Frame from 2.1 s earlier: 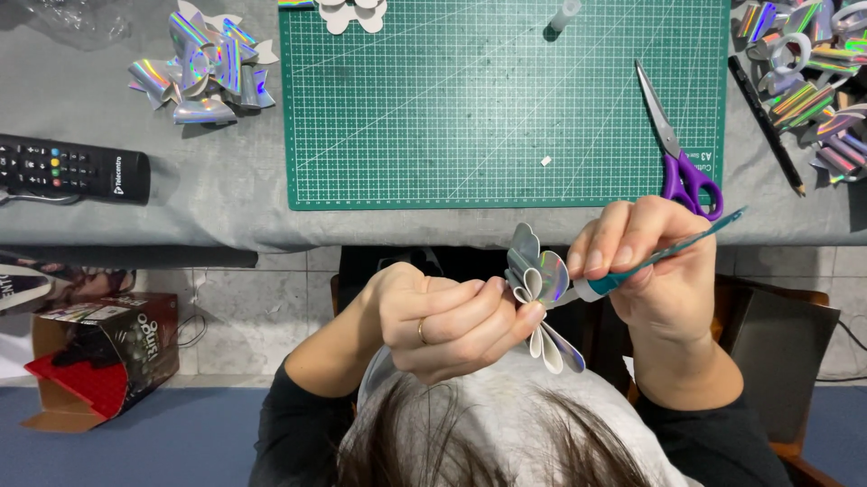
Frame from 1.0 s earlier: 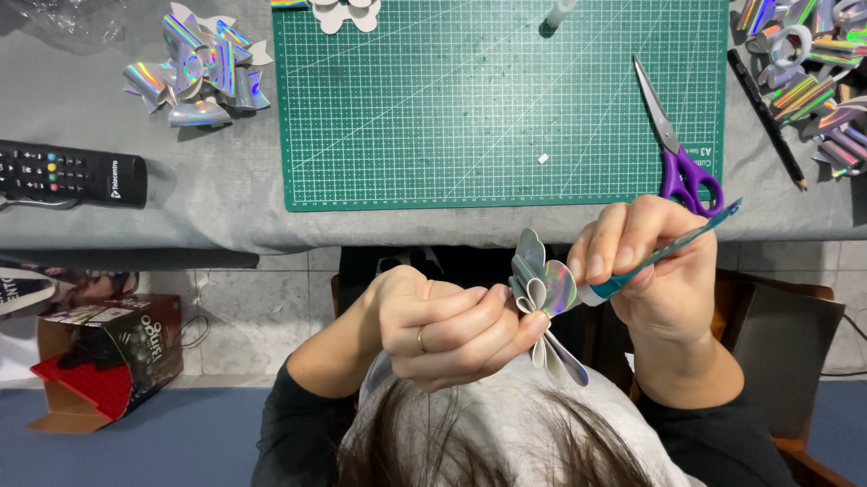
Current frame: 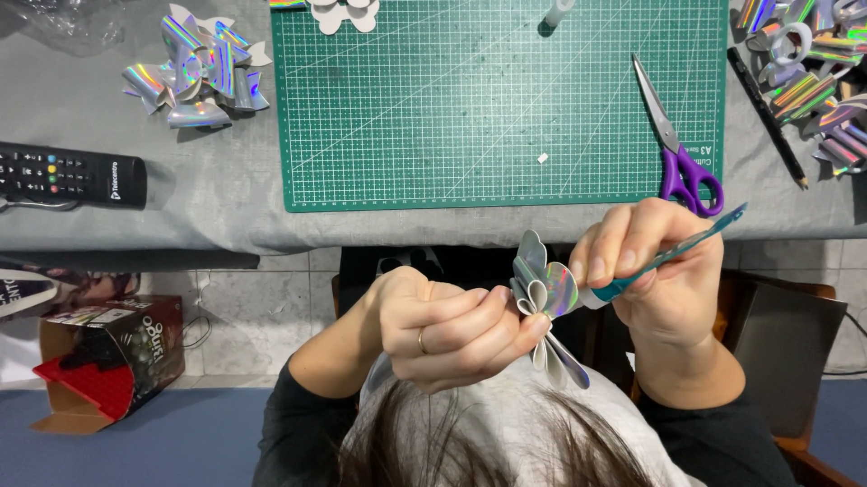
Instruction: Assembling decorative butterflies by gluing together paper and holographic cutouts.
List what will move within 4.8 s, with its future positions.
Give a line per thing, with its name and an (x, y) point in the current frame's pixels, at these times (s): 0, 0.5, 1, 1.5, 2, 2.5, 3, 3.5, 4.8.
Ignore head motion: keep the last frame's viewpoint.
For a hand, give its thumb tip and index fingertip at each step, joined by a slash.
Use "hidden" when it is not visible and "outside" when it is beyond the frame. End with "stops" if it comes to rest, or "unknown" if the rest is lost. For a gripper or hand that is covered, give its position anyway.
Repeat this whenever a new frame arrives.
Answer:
holographic and white butterfly bow: (543, 311) (544, 311) (546, 315) (550, 313) (552, 315) (499, 249) (489, 232) (503, 241) (508, 242)
teal glue tube: (648, 266) (648, 262) (650, 262) (654, 260) (657, 257) (594, 125) (572, 122) stops
left hand: (501, 303)/(537, 313) (502, 302)/(539, 313) (502, 302)/(540, 316) (507, 296)/(543, 315) (517, 299)/(545, 317) (515, 253)/(494, 232) (502, 234)/(497, 216) (512, 246)/(505, 222) (521, 250)/(516, 234)
right hand: (641, 281)/(625, 275) (642, 277)/(624, 271) (643, 273)/(628, 264) (644, 268)/(627, 260) (644, 260)/(627, 253) (589, 132)/(599, 108) (596, 129)/(615, 113) (525, 248)/(548, 213) (516, 244)/(547, 237)

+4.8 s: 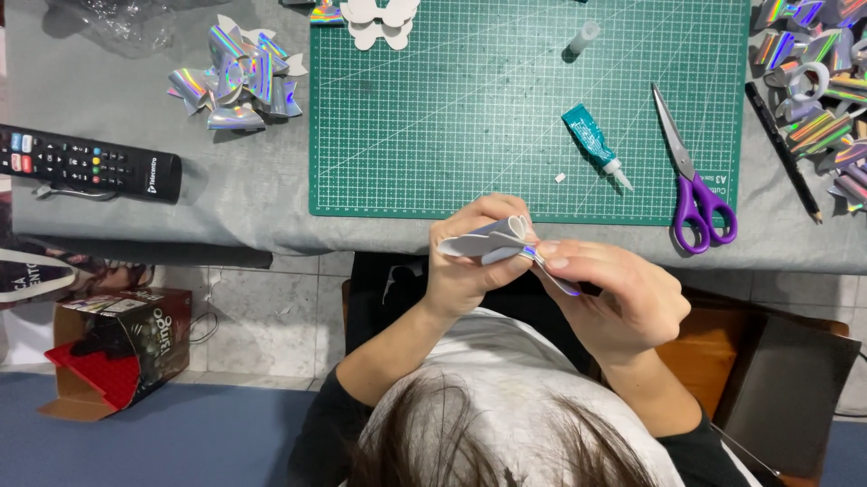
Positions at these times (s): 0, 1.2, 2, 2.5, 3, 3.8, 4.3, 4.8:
holographic and white butterfly bow: (522, 250) (499, 240) (505, 251) (508, 255) stops
tiny white paper scrap: (559, 177) (559, 177) (544, 228) (531, 269) (534, 265) (542, 262) stops
left hand: (533, 260)/(530, 244) (502, 246)/(508, 228) (517, 257)/(514, 242) (526, 261)/(521, 244) (527, 268)/(522, 247) (529, 267)/(528, 247) stops
right hand: (529, 253)/(560, 246) (560, 183)/(576, 171) (562, 183)/(574, 177) (549, 270)/(609, 272) (543, 262)/(606, 283) (542, 256)/(603, 283) stops

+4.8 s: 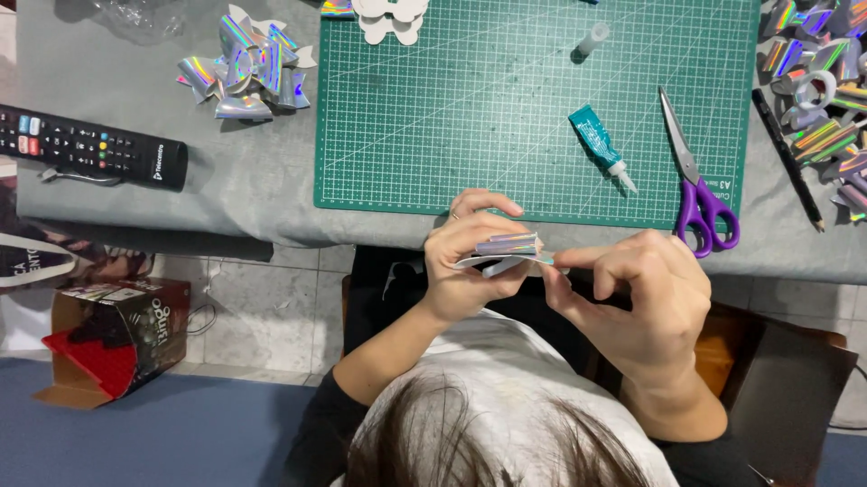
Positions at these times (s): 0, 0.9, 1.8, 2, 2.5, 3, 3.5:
holographic and white butterfly bow: (515, 253) (513, 248) (505, 241) (500, 239) (489, 243) (462, 225) (375, 191)
tiny white paper scrap: (547, 260) (545, 255) (531, 250) (567, 255) (558, 242) hidden hidden
left hand: (534, 263)/(531, 244) (531, 260)/(531, 241) (523, 253)/(520, 235) (512, 248)/(511, 237) (499, 251)/(502, 240) (464, 233)/(470, 218) (381, 200)/(384, 182)
right hand: (546, 259)/(604, 282) (547, 253)/(598, 278) (542, 250)/(582, 266) (571, 248)/(627, 259) (569, 246)/(578, 230) (507, 296)/(514, 280) (533, 220)/(530, 206)

